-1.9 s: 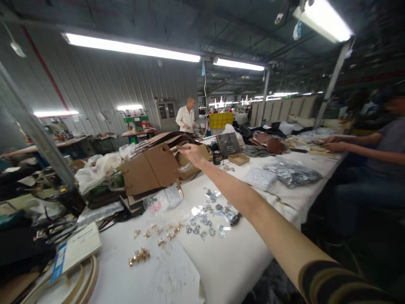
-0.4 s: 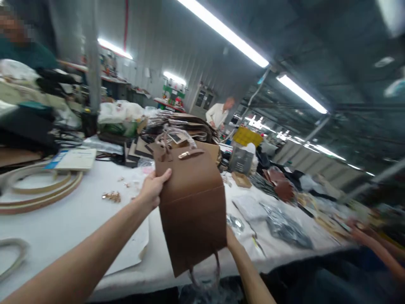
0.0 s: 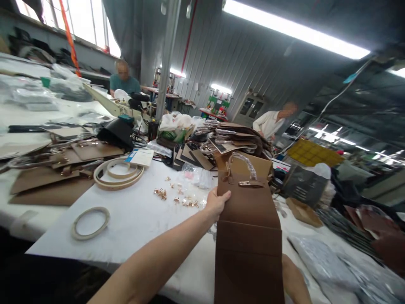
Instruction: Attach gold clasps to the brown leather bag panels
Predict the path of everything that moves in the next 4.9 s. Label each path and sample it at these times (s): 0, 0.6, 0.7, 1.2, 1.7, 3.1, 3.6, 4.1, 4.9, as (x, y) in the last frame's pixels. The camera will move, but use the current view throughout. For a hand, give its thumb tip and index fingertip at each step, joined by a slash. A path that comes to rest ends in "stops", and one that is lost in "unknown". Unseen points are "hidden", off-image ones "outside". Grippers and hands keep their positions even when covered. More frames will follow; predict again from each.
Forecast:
brown leather bag panel with handles: (249, 230) (235, 246) stops
left hand: (235, 191)/(230, 189) (171, 223)/(171, 212) (132, 229)/(134, 221) (96, 233)/(113, 220) (104, 228)/(118, 223) (158, 279)/(156, 279) unknown

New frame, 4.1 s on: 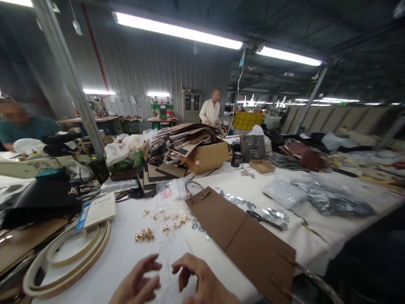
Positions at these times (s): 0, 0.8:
right hand: outside/(172, 269) (195, 223)/(182, 222)

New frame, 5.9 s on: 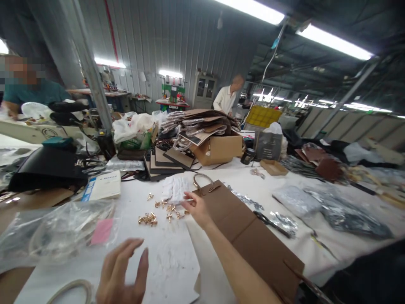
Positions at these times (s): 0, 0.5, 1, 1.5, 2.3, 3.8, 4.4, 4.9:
white tissue clasp packet: (172, 189) (170, 190) (166, 192) (168, 214) (161, 207) (163, 188) (159, 172) (125, 176)
left hand: (148, 240)/(145, 227) (171, 187)/(168, 187) (165, 202)/(167, 195) (169, 207)/(171, 211) (160, 192)/(159, 196) (145, 179)/(151, 176) (136, 165)/(136, 160) (101, 176)/(102, 177)
right hand: (180, 202)/(183, 193) (186, 222)/(188, 213) (196, 198)/(185, 194) (181, 187)/(176, 187) (165, 214)/(160, 201) (175, 184)/(172, 185) (170, 176)/(167, 166) (162, 208)/(153, 200)

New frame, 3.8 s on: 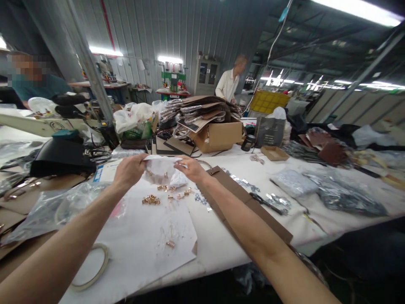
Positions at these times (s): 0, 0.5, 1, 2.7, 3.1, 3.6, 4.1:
white tissue clasp packet: (161, 168) (155, 153) (126, 156) (72, 189) stops
small translucent wrapping sheet: hidden (162, 187) (162, 187) (162, 187) (162, 187) (161, 190) (155, 156)
left hand: (145, 162)/(151, 160) (136, 149)/(137, 145) (106, 157)/(107, 159) (90, 205)/(101, 191) (114, 205)/(114, 183) (158, 181)/(158, 183) (143, 152)/(143, 153)
right hand: (173, 167)/(171, 167) (167, 157)/(164, 148) (159, 183)/(153, 178) (104, 224)/(105, 213) (169, 179)/(169, 177) (174, 188)/(173, 178) (178, 186)/(179, 182)

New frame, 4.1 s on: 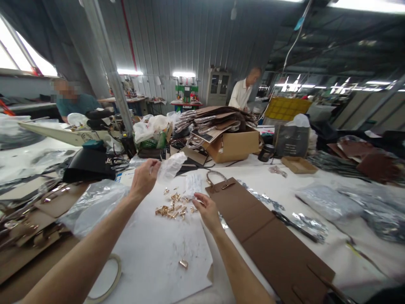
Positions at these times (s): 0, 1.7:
left hand: (159, 164)/(160, 164) (168, 200)/(171, 199)

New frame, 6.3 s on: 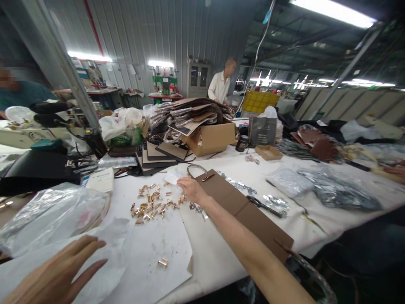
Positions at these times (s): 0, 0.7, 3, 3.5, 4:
white tissue clasp packet: (175, 177) (167, 181) (109, 233) (66, 234) (66, 234)
left hand: (97, 259)/(110, 245) (157, 171)/(159, 176) unknown
right hand: (179, 184)/(175, 187) (172, 154)/(168, 154) (126, 223)/(121, 229) (187, 193)/(184, 196) (187, 181)/(185, 186)

